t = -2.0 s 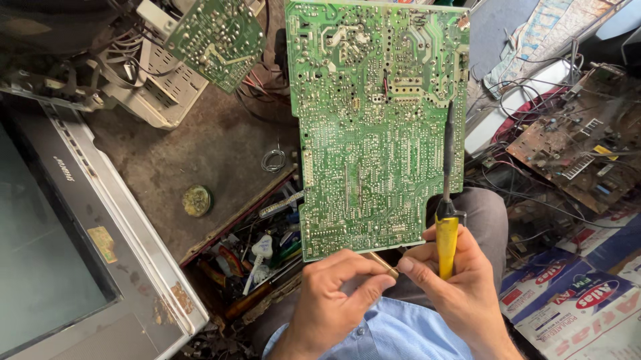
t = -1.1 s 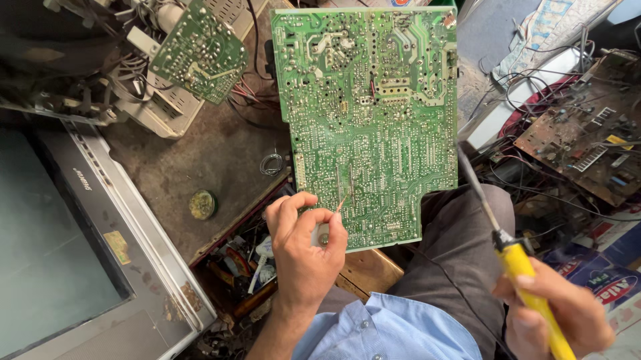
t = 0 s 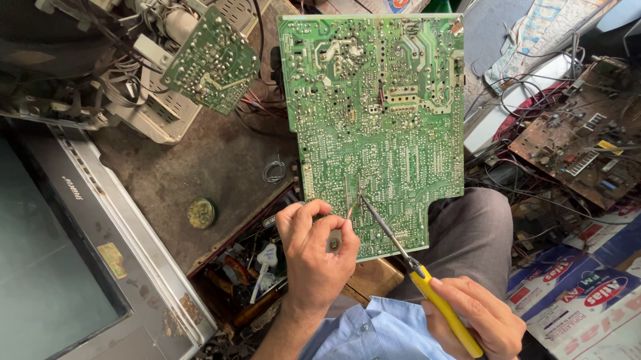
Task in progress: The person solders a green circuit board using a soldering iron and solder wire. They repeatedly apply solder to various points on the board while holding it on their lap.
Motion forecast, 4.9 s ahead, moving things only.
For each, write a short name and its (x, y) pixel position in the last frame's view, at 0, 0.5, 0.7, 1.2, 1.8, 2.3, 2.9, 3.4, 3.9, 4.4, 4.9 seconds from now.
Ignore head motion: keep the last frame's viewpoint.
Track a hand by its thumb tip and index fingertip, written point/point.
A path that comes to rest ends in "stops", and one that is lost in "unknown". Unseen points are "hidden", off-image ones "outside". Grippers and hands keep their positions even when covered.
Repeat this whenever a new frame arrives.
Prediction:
yellow-handled soldering iron: (418, 274) (417, 274) (419, 283) (456, 277) (420, 277) (418, 273) (417, 272) (419, 274) (415, 277) (428, 278) (421, 276)
right hand: (427, 296)/(438, 274) (429, 298)/(435, 274) (427, 303)/(439, 283) (472, 309)/(483, 291) (430, 305)/(442, 287) (431, 298)/(439, 283) (435, 299)/(444, 285) (437, 300)/(447, 284) (429, 301)/(441, 291) (444, 309)/(452, 293) (436, 301)/(443, 287)

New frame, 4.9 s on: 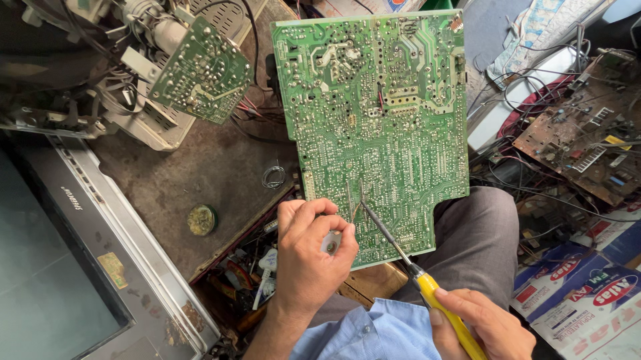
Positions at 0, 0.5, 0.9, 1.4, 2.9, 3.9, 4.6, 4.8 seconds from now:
yellow-handled soldering iron: (421, 279) (420, 278) (421, 278) (417, 281) (478, 323) (455, 277) (452, 277) (459, 276)
white spool of copper desoldering braid: (330, 243) (331, 242) (332, 242) (334, 242) outside (337, 272) (346, 285) (309, 287)
left hand: (350, 227)/(344, 228) (351, 226)/(345, 227) (352, 226)/(346, 227) (354, 226)/(347, 227) outside (354, 249)/(348, 250) (363, 264)/(358, 266) (318, 260)/(315, 258)
right hand: (436, 304)/(443, 290) (431, 304)/(440, 290) (432, 303)/(441, 292) (423, 303)/(437, 292) (506, 348)/(499, 328) (468, 287)/(477, 276) (473, 287)/(480, 278) (480, 287)/(487, 278)

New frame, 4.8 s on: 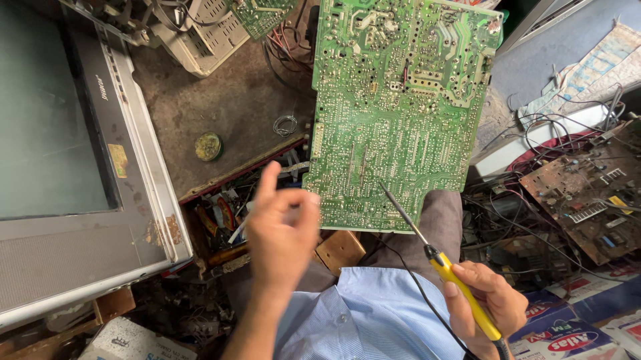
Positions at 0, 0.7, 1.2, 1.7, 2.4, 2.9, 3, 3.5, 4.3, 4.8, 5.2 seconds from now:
yellow-handled soldering iron: (438, 260) (467, 259) (439, 247) (435, 247) (429, 244) (430, 244) (431, 244) (431, 243) (434, 245) (414, 279) (464, 272)
white spool of copper desoldering braid: (293, 217) (266, 136) (336, 215) (344, 219) (347, 220) (349, 219) (350, 219) (349, 219) (350, 219) (270, 240) (221, 253)
left hand: (310, 194)/(308, 193) (264, 105)/(266, 113) (351, 195)/(344, 195) (356, 199)/(348, 195) (358, 198)/(349, 195) (360, 197)/(352, 196) (360, 198)/(350, 197) (360, 198)/(352, 197) (361, 199)/(354, 196) (214, 294)/(210, 291) (231, 251)/(228, 251)
right hand: (455, 275)/(465, 268) (485, 276)/(494, 267) (456, 265)/(466, 252) (453, 262)/(462, 250) (446, 259)/(453, 246) (449, 261)/(450, 252) (451, 261)/(451, 251) (451, 260)/(451, 251) (455, 264)/(457, 256) (438, 303)/(439, 285) (486, 295)/(493, 273)

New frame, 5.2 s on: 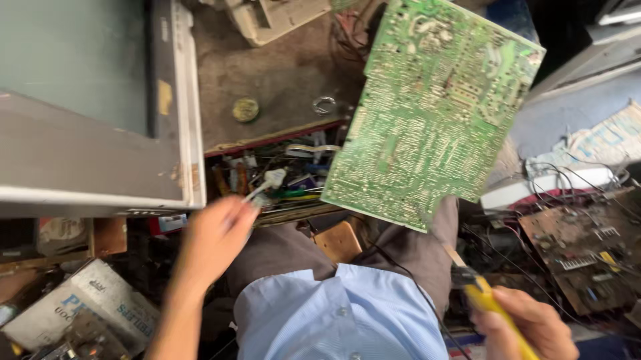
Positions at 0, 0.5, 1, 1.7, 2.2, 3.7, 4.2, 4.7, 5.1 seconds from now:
yellow-handled soldering iron: (475, 288) (497, 290) (525, 268) (481, 247) (512, 244) (447, 251) (445, 249) (529, 212) (538, 194)
white spool of copper desoldering braid: (230, 222) (260, 71) stops
coil of silver solder wire: (324, 105) (324, 105) (310, 186) (388, 270) (339, 221) (358, 183) (355, 182) (324, 148) (362, 169)
left hand: (245, 220)/(241, 221) (322, 101)/(303, 87) (340, 181)/(334, 179) (411, 288)/(415, 277) (377, 214)/(376, 211) (375, 174)/(371, 177) (374, 174)/(368, 177) (348, 138)/(345, 138) (385, 167)/(378, 160)
right hand: (492, 314)/(503, 294) (512, 320)/(520, 299) (517, 318)/(508, 284) (421, 278)/(456, 280) (515, 329)/(523, 262) (467, 274)/(468, 261) (466, 271)/(465, 258) (528, 264)/(553, 232) (535, 216)/(555, 193)

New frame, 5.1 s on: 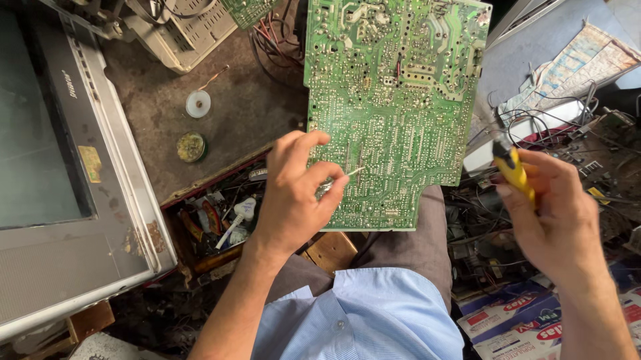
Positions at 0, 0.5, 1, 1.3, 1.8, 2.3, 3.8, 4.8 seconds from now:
yellow-handled soldering iron: (509, 164) (481, 176) (462, 175) (461, 175) (459, 175) (459, 175) (476, 165) (462, 172)
left hand: (347, 178)/(337, 174) (341, 179)/(334, 181) (340, 183)/(332, 186) (342, 182)/(332, 186) (341, 183)/(331, 186) (342, 183)/(333, 187) (342, 169)/(333, 171) (342, 178)/(332, 178)
right hand: (511, 187)/(526, 160) (494, 185)/(504, 169) (474, 186)/(481, 168) (473, 185)/(479, 166) (470, 185)/(477, 164) (469, 184)/(477, 164) (488, 172)/(497, 159) (471, 180)/(481, 165)

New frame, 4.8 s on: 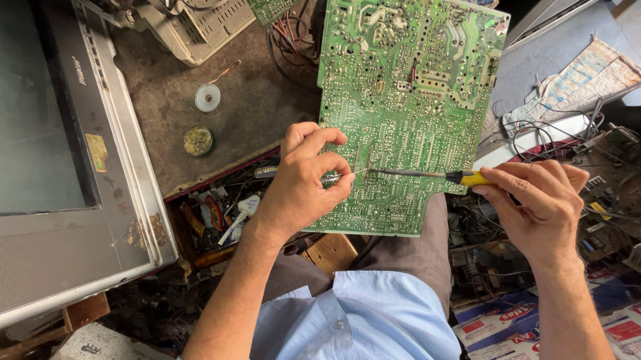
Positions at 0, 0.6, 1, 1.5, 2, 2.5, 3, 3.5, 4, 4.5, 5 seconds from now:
yellow-handled soldering iron: (469, 178) (467, 177) (484, 169) (478, 171) (471, 173) (467, 173) (468, 173) (468, 173) (478, 172) (475, 177) (473, 177)
right hand: (477, 187)/(488, 172) (476, 185)/(485, 172) (491, 175)/(503, 166) (487, 179)/(498, 167) (480, 180)/(490, 166) (476, 180)/(486, 168) (477, 180)/(485, 168) (478, 179)/(486, 167) (485, 175)/(496, 166) (484, 185)/(494, 168) (482, 185)/(492, 172)

